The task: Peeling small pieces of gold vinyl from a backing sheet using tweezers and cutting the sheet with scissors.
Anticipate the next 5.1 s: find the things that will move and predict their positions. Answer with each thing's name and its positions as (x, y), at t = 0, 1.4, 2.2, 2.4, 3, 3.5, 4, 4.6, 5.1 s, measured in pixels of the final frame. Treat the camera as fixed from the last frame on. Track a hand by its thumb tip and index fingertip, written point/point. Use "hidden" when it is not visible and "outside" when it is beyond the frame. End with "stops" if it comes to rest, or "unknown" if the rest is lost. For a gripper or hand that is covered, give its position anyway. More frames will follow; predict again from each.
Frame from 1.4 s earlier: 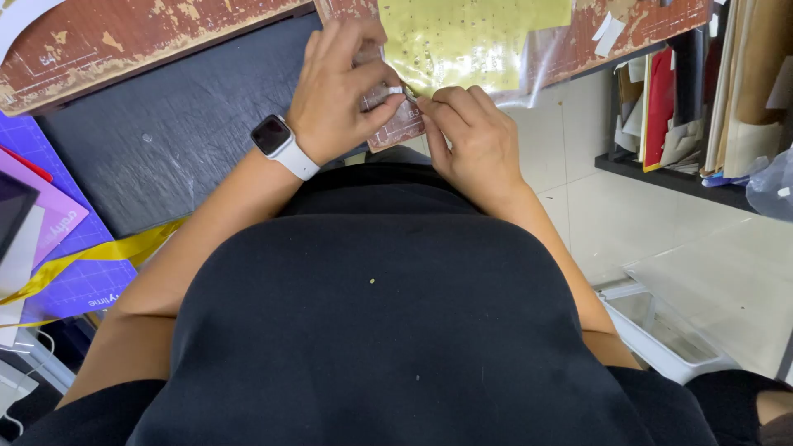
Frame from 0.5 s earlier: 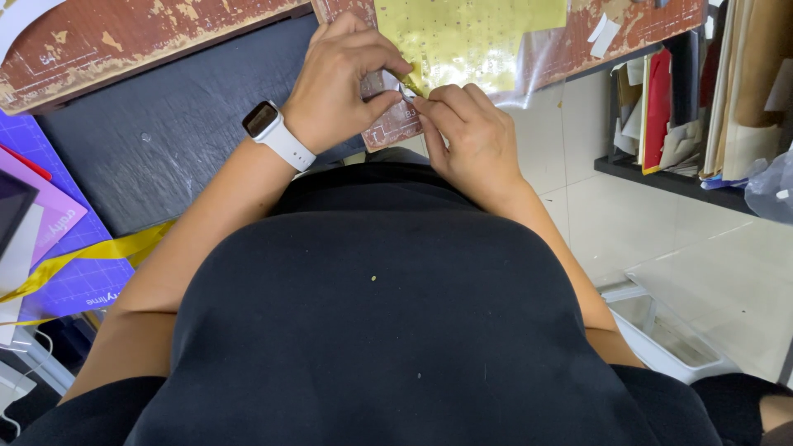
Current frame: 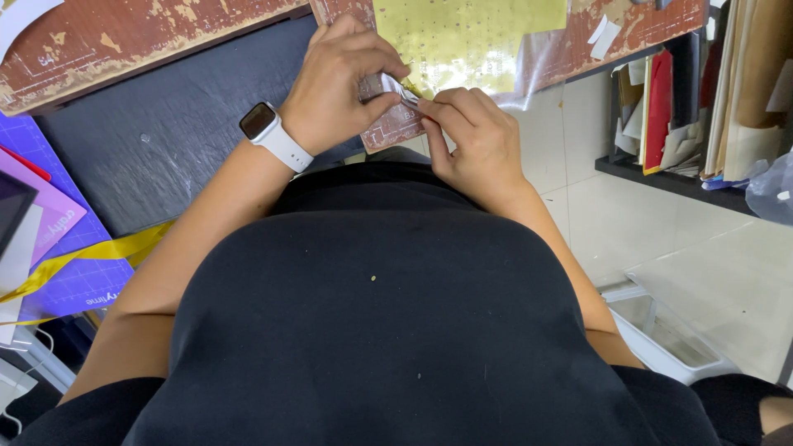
gold vinyl sheet on clear backing: (461, 40) (461, 13) (461, 10) (462, 11) (459, 17) (463, 21) (468, 9) (469, 4) (469, 2)
red-handled curved tweezers: (413, 103) (440, 68) (447, 63) (442, 72) (461, 48) (564, 46) (430, 73) (441, 56) (442, 53)
left hand: (400, 100)/(405, 77) (399, 98)/(394, 62) (403, 100)/(395, 61) (399, 98)/(388, 71) (388, 93)/(391, 69) (393, 93)/(396, 74) (410, 101)/(404, 40) stops
right hand: (429, 113)/(422, 108) (419, 71)/(433, 84) (422, 66)/(428, 76) (415, 74)/(423, 83) (468, 54)/(447, 22) (563, 8)/(558, 4) (403, 99)/(423, 95) (409, 77)/(412, 68) (413, 75)/(412, 64)

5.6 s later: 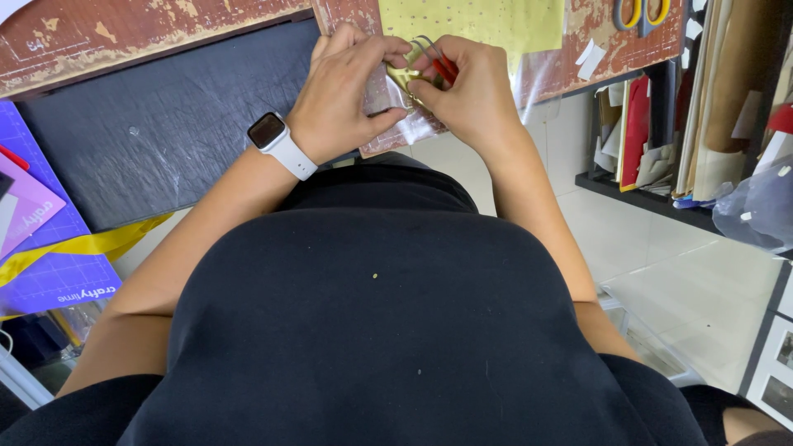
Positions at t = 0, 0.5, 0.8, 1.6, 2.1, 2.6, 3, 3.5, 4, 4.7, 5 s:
gold vinyl sheet on clear backing: (468, 19) (466, 18) (467, 19) (467, 19) (467, 19) (464, 35) stops
red-handled curved tweezers: (442, 66) (439, 65) (439, 68) (440, 62) (448, 65) (471, 95) (451, 97) (435, 94) (431, 94) (449, 92) (448, 81)
left hand: (404, 116)/(407, 49) (402, 116)/(406, 52) (403, 113)/(407, 52) (401, 117)/(408, 52) (404, 116)/(389, 99) (407, 122)/(395, 103) (394, 99)/(386, 97) (398, 92)/(397, 90) (404, 85)/(395, 90) (406, 85)/(403, 80) (400, 83)/(402, 50)
right hand: (412, 85)/(415, 75) (411, 86)/(415, 74) (410, 90)/(414, 78) (413, 85)/(416, 74) (419, 85)/(423, 74) (451, 90)/(445, 78) (439, 93)/(433, 87) (433, 94)/(428, 89) (432, 93)/(429, 88) (407, 106)/(427, 99) (422, 83)/(435, 96)

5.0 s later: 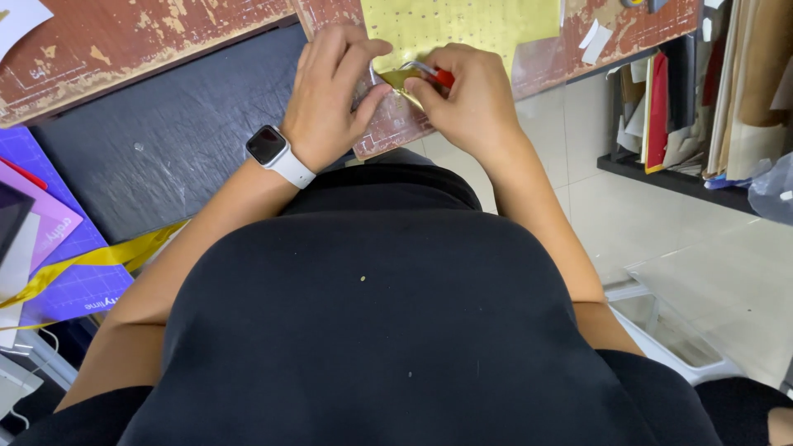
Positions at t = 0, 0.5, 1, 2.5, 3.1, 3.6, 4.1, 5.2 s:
gold vinyl sheet on clear backing: (451, 22) (451, 17) (451, 14) (454, 14) (450, 12) (451, 23) (448, 36) outside
red-handled curved tweezers: (437, 76) (440, 74) (449, 78) (456, 72) (441, 76) (438, 94) (510, 93) hidden
left hand: (387, 82)/(385, 49) (388, 81)/(379, 57) (390, 80)/(368, 47) (394, 82)/(371, 68) (418, 108)/(375, 70) (397, 109)/(383, 66) (388, 123)/(402, 53) (382, 125)/(395, 45)
right hand: (411, 79)/(426, 92) (413, 75)/(434, 97) (415, 78)/(438, 98) (418, 67)/(451, 94) (412, 75)/(412, 61) (404, 110)/(426, 94) (516, 41)/(476, 50) unknown

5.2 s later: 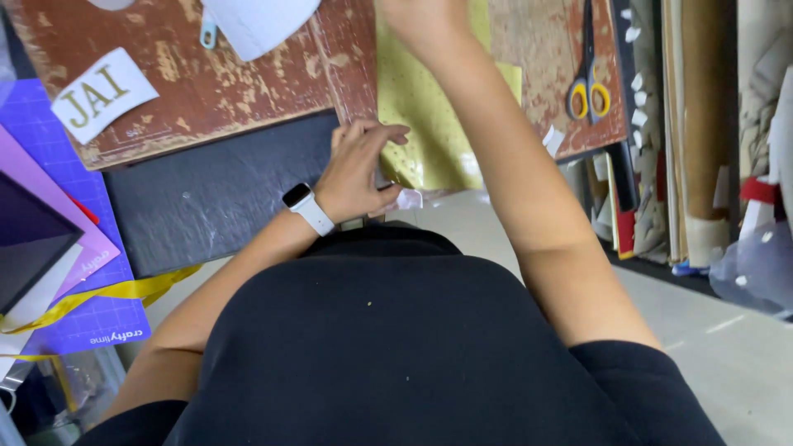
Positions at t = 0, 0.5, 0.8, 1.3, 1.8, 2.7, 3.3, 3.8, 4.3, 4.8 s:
gold vinyl sheet on clear backing: (431, 105) (425, 96) (433, 164) (420, 165) (410, 173) (406, 171) (400, 167) (397, 159) (401, 156) (403, 155)
red-handled curved tweezers: hidden hidden (515, 176) (473, 215) (453, 223) (443, 171) (436, 133) (433, 170) (433, 162) (436, 160)
white grid-printed backing paper: (263, 20) (292, 29) (472, 85) (490, 125) (459, 126) (447, 124) (454, 108) (451, 116) stops
left hand: (394, 189)/(408, 132) (395, 188)/(406, 139) (401, 185)/(400, 151) (405, 184)/(399, 163) (404, 181)/(396, 167) (415, 197)/(398, 132) (408, 190)/(393, 129) (417, 183)/(398, 124) (406, 188)/(398, 124) (408, 189)/(396, 125)

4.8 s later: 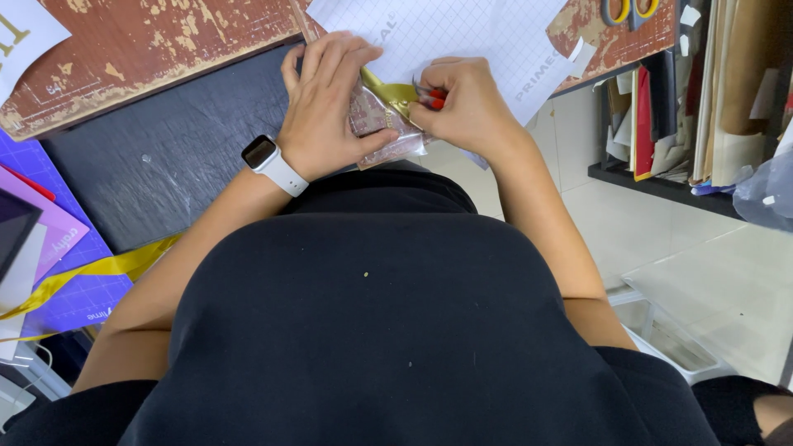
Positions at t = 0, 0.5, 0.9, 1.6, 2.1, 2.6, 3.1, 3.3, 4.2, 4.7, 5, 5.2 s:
red-handled curved tweezers: (434, 97) (445, 91) (442, 87) (443, 85) (440, 86) (441, 83) (441, 84) (441, 82) (445, 79) stops
left hand: (400, 136)/(380, 53) (403, 136)/(379, 55) (400, 137)/(379, 55) (400, 137)/(379, 56) (401, 136)/(372, 79) (400, 136)/(372, 77) (400, 138)/(372, 77) (399, 137)/(371, 75) (399, 140)/(372, 74) (399, 138)/(372, 52) (403, 139)/(377, 58) (402, 138)/(380, 73)
right hand: (420, 105)/(453, 106) (411, 108)/(458, 109) (405, 100)/(436, 109) (406, 98)/(434, 109) (397, 104)/(439, 109) (400, 103)/(435, 106) (402, 103)/(432, 106) (404, 101)/(434, 105) (405, 96)/(433, 101) (404, 94)/(438, 100) (405, 98)/(430, 100) (407, 98)/(430, 101)

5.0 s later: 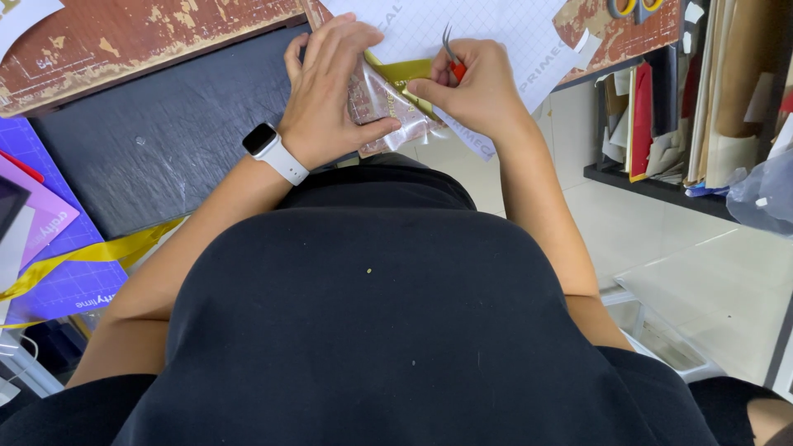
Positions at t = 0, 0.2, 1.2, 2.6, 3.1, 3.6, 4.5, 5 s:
gold vinyl sheet on clear backing: (401, 73) (402, 75) (408, 77) (415, 85) (412, 103) (414, 101) (415, 99) (421, 95)
red-handled curved tweezers: (456, 67) (454, 69) (455, 74) (455, 76) (460, 83) (454, 99) (434, 98) (434, 93)
left hand: (407, 126)/(382, 41) (406, 124)/(385, 57) (381, 103)/(406, 65) (393, 124)/(412, 98) (404, 124)/(387, 127) (409, 123)/(391, 123) (412, 121)/(406, 107) (405, 129)/(416, 86)
right hand: (409, 86)/(435, 88) (411, 85)/(435, 89) (419, 97)/(436, 89) (426, 84)/(443, 94) (444, 80)/(429, 64) (436, 82)/(425, 83) (437, 88)/(422, 91) (434, 88)/(426, 93)

